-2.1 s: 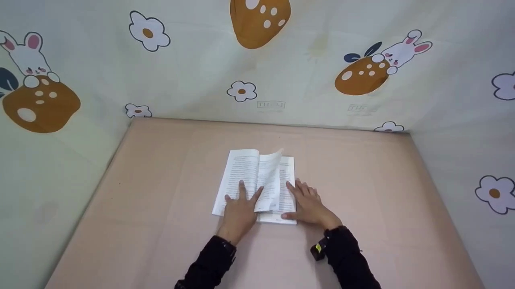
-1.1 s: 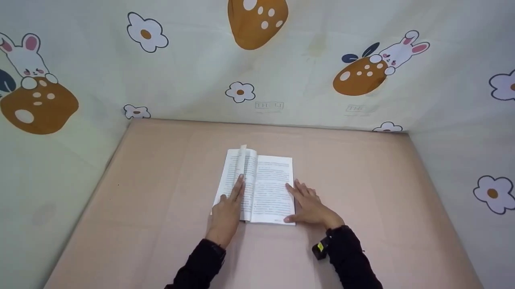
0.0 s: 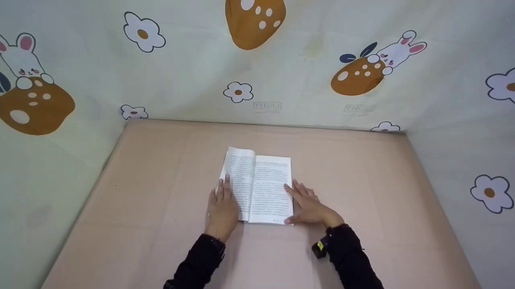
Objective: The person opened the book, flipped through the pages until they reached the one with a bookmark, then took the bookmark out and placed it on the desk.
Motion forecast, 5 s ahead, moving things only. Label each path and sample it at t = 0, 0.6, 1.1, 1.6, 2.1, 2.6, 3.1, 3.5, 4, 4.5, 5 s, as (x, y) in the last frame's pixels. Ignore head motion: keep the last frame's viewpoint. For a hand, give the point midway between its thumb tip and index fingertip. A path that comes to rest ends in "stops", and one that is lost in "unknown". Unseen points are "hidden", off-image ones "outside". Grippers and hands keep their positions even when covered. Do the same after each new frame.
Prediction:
left hand: (226, 197) (226, 194) (225, 200) (232, 200) (248, 211) (248, 204) (249, 198) (239, 198) (229, 199) (227, 203) (225, 202)
right hand: (282, 205) (282, 205) (283, 206) (282, 208) (281, 203) (285, 192) (283, 198) (280, 200) (281, 201) (282, 203) (285, 207)

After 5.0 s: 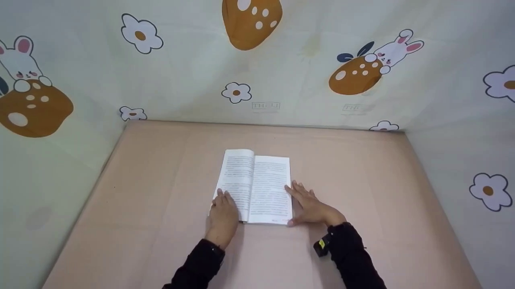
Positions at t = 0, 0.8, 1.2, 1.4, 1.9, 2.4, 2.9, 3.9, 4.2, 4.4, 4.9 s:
left hand: (224, 202) (228, 197) (246, 206) (246, 208) (245, 207) (232, 203) (222, 209) (226, 202) (233, 203) (235, 204) (245, 206)
right hand: (284, 207) (282, 207) (283, 203) (285, 201) (283, 192) (281, 203) stops

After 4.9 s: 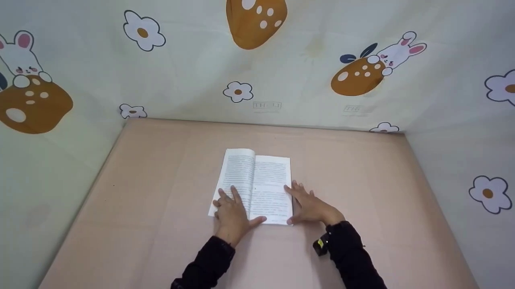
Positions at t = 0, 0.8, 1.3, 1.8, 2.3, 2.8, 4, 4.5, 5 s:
left hand: (246, 206) (246, 206) (246, 207) (243, 206) (228, 199) (220, 193) (239, 209) (244, 204) (244, 206)

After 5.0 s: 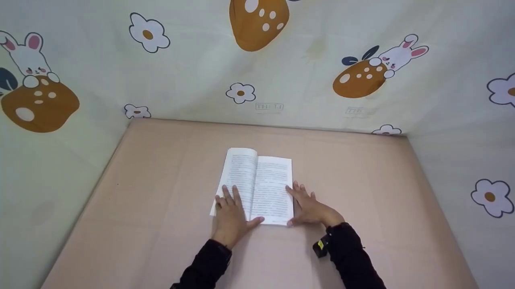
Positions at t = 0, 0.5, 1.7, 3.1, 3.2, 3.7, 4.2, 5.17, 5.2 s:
left hand: (245, 206) (250, 206) (252, 207) (220, 198) (222, 196) (228, 203) (247, 205) (251, 203) (251, 203)

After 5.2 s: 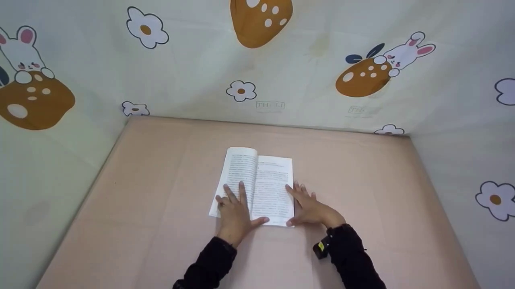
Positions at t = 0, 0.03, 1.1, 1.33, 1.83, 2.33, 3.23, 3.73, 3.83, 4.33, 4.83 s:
left hand: (251, 204) (251, 204) (251, 205) (248, 202) (229, 202) (230, 197) (225, 207) (221, 212) (222, 214) (234, 220) (235, 215)

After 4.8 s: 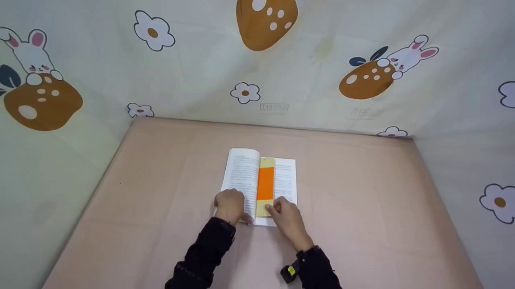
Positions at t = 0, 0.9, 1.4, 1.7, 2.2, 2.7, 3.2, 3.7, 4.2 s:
paperback book: (257, 187) (259, 187) (258, 187) (258, 187) (257, 187) (258, 185) (271, 186) (272, 190) (273, 191)
orange and yellow bookmark: (266, 186) (315, 195) (323, 196) stops
left hand: (238, 216) (238, 216) (238, 217) (238, 217) (238, 220) (233, 201) (265, 202) (285, 218) (287, 218)
right hand: (265, 210) (321, 220) (328, 221) (330, 221) (283, 210) (276, 207) (280, 198) (289, 194) (286, 196)

